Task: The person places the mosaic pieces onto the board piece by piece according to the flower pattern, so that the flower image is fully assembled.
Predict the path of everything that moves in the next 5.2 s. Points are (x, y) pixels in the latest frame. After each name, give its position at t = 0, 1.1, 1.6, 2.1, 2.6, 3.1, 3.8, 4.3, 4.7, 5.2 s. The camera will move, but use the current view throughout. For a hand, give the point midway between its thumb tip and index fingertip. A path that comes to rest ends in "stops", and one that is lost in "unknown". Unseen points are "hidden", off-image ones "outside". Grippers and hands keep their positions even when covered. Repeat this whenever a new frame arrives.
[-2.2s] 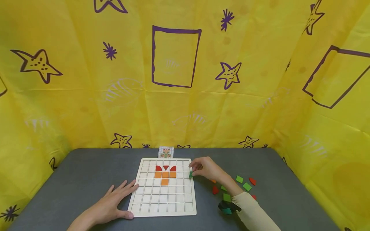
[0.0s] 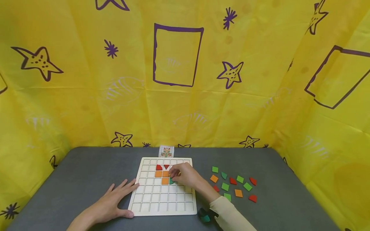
dark green quarter-circle tile: (224, 175) (224, 175) (224, 175) (224, 175) (224, 176) (225, 175) (224, 170) (218, 167) (209, 167) (193, 169)
right hand: (167, 179) (189, 173) (209, 171) (220, 174) (220, 177) (221, 176) (221, 169) (215, 166) (205, 166) (190, 168)

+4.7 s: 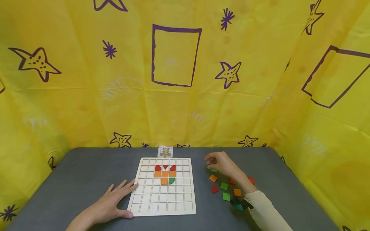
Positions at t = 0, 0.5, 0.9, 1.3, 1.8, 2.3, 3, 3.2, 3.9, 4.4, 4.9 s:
dark green quarter-circle tile: (208, 167) (192, 169) (184, 171) (171, 173) (158, 178) stops
right hand: (204, 166) (189, 168) (180, 170) (166, 172) (152, 177) (151, 180) (152, 180) (152, 180) (160, 175) (182, 168) (203, 167)

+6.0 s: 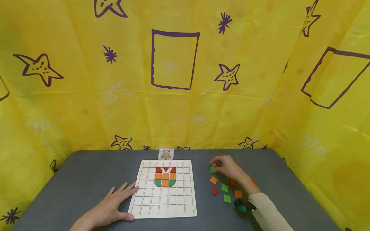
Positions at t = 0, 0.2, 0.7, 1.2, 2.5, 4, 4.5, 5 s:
light green square tile: (213, 170) (209, 170) (199, 172) (190, 175) (165, 189) stops
right hand: (211, 169) (207, 168) (196, 171) (186, 174) (161, 187) (161, 190) (168, 184) (193, 176)

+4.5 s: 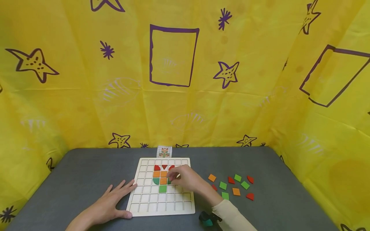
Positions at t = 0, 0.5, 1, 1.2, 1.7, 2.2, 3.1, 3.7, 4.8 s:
red quarter-circle tile: (250, 180) (250, 180) (250, 180) (250, 180) (250, 180) (252, 179) (252, 179) (243, 174) (217, 175)
right hand: (167, 182) (192, 174) (215, 172) (225, 173) (243, 177) (249, 183) (249, 179) (241, 173) (216, 175)

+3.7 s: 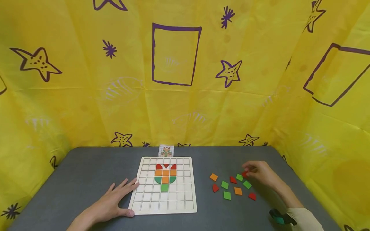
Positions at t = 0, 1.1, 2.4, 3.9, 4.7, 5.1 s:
red quarter-circle tile: (245, 174) (219, 174) (194, 176) (174, 186) stops
right hand: (243, 172) (217, 174) (191, 175) (169, 184) stops

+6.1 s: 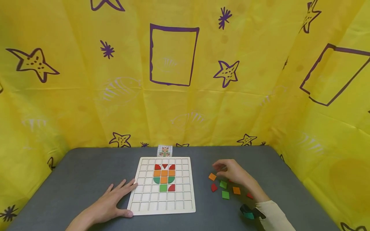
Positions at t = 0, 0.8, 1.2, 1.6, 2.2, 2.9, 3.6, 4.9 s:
red quarter-circle tile: (231, 179) (230, 178) (229, 176) (229, 174) (224, 172) (207, 169) (189, 173) (156, 187)
right hand: (213, 172) (227, 180) (224, 179) (224, 177) (221, 171) (202, 169) (184, 172) (149, 186)

